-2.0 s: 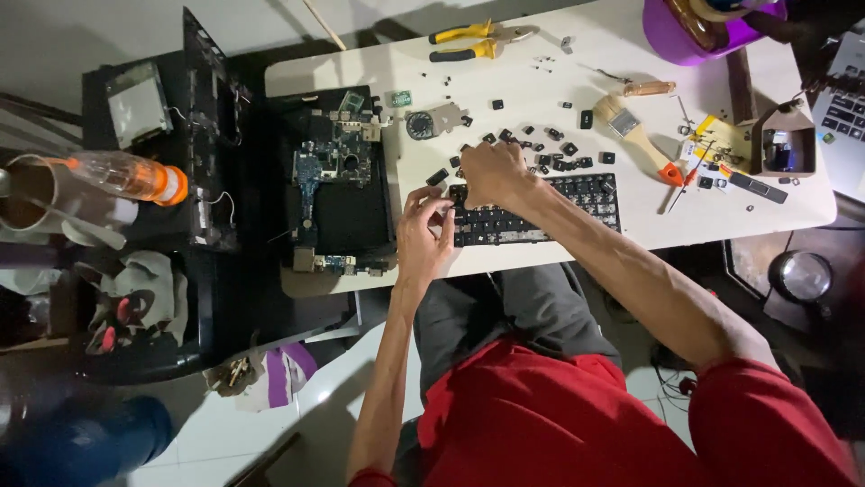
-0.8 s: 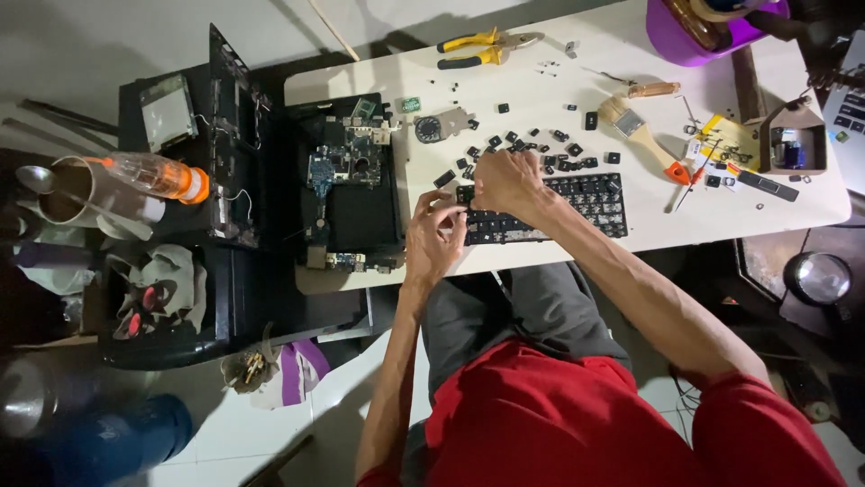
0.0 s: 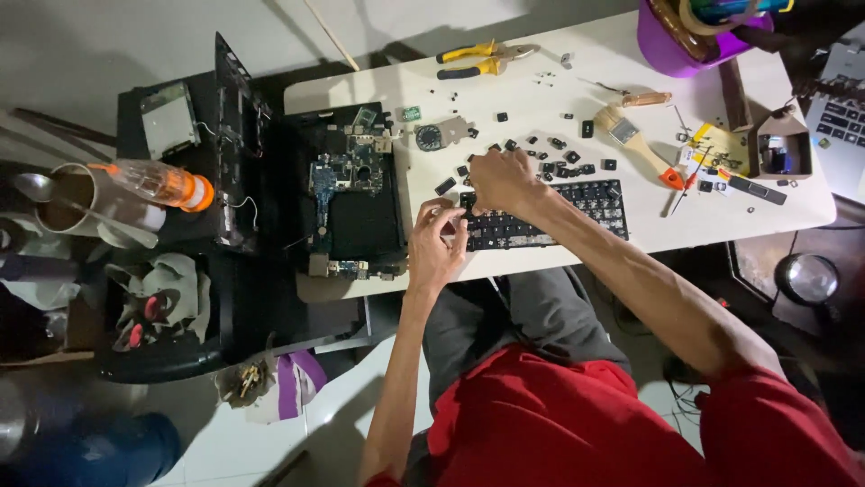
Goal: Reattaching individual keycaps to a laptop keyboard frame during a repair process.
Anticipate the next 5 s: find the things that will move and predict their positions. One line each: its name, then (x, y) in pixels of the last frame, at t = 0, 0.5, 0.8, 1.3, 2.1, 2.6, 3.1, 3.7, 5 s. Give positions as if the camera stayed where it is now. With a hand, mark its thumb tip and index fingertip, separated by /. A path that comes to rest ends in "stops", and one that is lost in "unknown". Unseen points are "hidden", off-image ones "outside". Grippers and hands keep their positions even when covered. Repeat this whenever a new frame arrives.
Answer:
small black keycap: hidden hidden hidden hidden hidden hidden hidden (512, 144) (484, 210)
right hand: (474, 212)/(485, 194) (482, 206)/(487, 201) (485, 194)/(495, 200) (538, 176)/(540, 177) (526, 198)/(529, 195) (532, 197)/(532, 194) (575, 160)/(570, 158) (515, 145)/(518, 140) (487, 217)/(482, 215)

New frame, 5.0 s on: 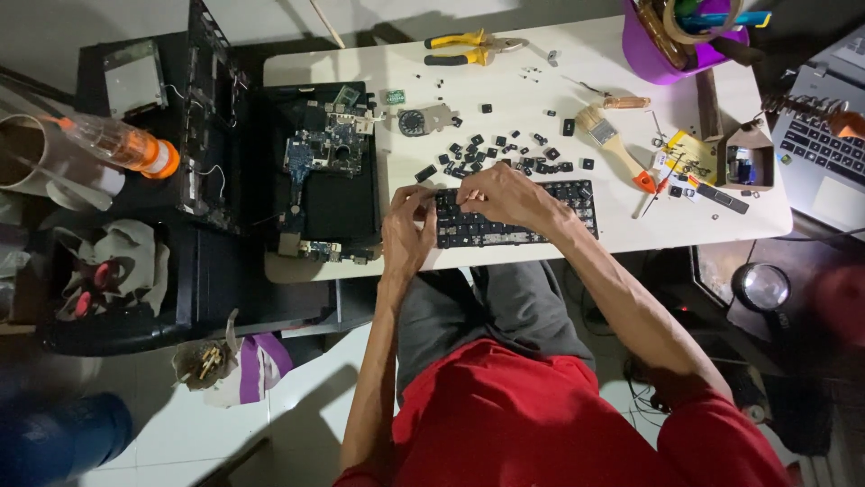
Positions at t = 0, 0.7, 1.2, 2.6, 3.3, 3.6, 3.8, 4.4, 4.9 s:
left hand: (432, 204)/(437, 194) (449, 212)/(441, 194) (472, 243)/(453, 185) (477, 246)/(451, 190) (479, 242)/(453, 185) (477, 241)/(451, 185) (477, 243)/(452, 191) (476, 240)/(461, 208) (475, 241)/(461, 205)
right hand: (463, 206)/(457, 203) (467, 202)/(459, 200) (465, 204)/(464, 202) (463, 202)/(462, 197) (461, 206)/(469, 192) (455, 203)/(465, 190) (462, 192)/(466, 185) (459, 198)/(462, 190) (458, 199)/(469, 183)

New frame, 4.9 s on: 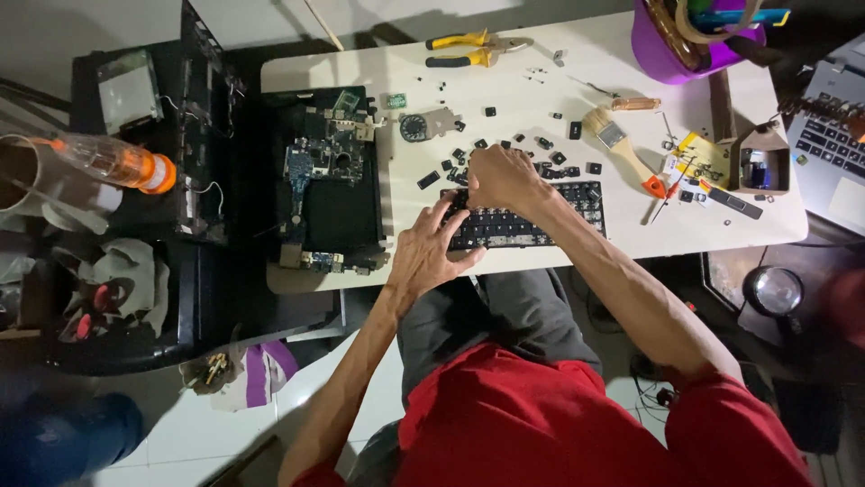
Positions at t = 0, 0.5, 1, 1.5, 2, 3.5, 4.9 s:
left hand: (483, 250)/(468, 213) (476, 242)/(456, 196) (454, 218)/(446, 190) (457, 222)/(449, 198) (453, 220)/(445, 196) (454, 218)/(439, 188) (448, 219)/(438, 188)
right hand: (465, 203)/(475, 186) (479, 183)/(483, 181) (514, 193)/(518, 185) (510, 194)/(515, 191) (518, 192)/(514, 190) (612, 165)/(607, 162) (601, 188)/(603, 190)

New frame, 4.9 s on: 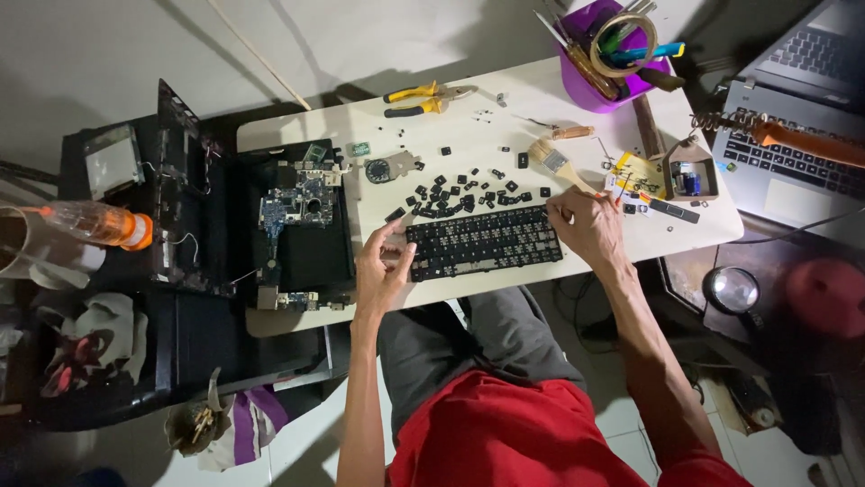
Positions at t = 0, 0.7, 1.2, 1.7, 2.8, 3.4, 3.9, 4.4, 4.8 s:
small black keycap: hidden hidden hidden (437, 191) (436, 230) stops
left hand: (412, 246)/(401, 220) (411, 242)/(400, 220) (412, 242)/(400, 218) (409, 242)/(399, 215) (431, 253)/(430, 231) (454, 264)/(437, 226) (457, 270)/(434, 230) (458, 271)/(435, 230) (457, 270)/(436, 236)
right hand: (549, 206)/(551, 208) (486, 205)/(483, 204) (470, 210)/(471, 207) (441, 194)/(440, 189) (445, 233)/(437, 232) (445, 233)/(437, 232) (447, 233)/(445, 232) stops

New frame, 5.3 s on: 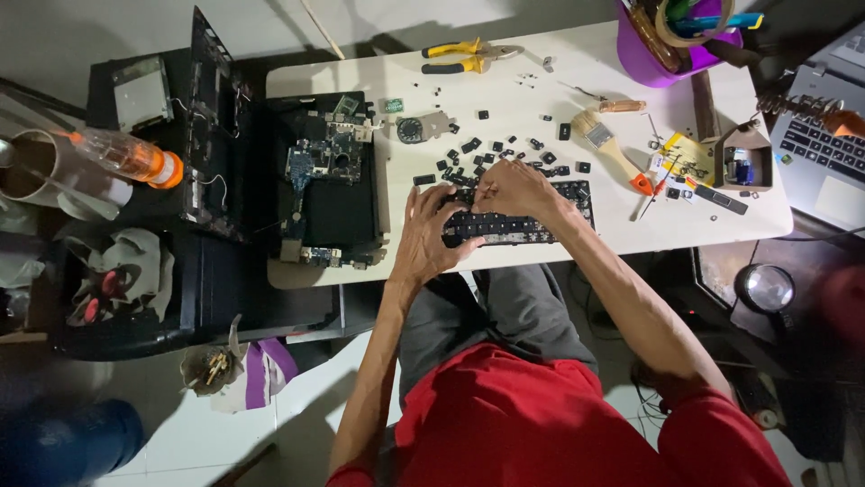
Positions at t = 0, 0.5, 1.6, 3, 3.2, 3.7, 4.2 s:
left hand: (483, 243)/(466, 211) (484, 242)/(468, 212) (478, 230)/(464, 199) (461, 216)/(448, 193) (461, 217)/(449, 194) (456, 208)/(444, 188) (437, 203)/(431, 177)
right hand: (473, 207)/(476, 196) (473, 204)/(475, 194) (484, 187)/(485, 187) (589, 175)/(590, 175) (587, 174)/(588, 174) (549, 162)/(546, 160) (498, 161)/(500, 155)

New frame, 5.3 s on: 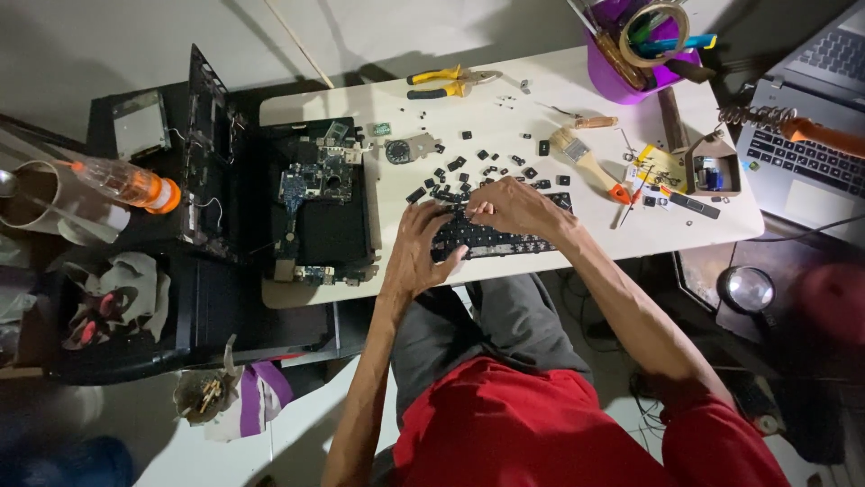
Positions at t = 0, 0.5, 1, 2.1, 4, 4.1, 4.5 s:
left hand: (469, 250)/(454, 217) (471, 262)/(455, 214) (471, 264)/(457, 213) (476, 263)/(458, 211) (430, 481)/(443, 436) (442, 362)/(451, 330) (432, 230)/(434, 215)
right hand: (472, 217)/(466, 213) (473, 217)/(469, 216) (475, 218)/(469, 216) (472, 223)/(475, 212) (561, 194)/(572, 193) stops

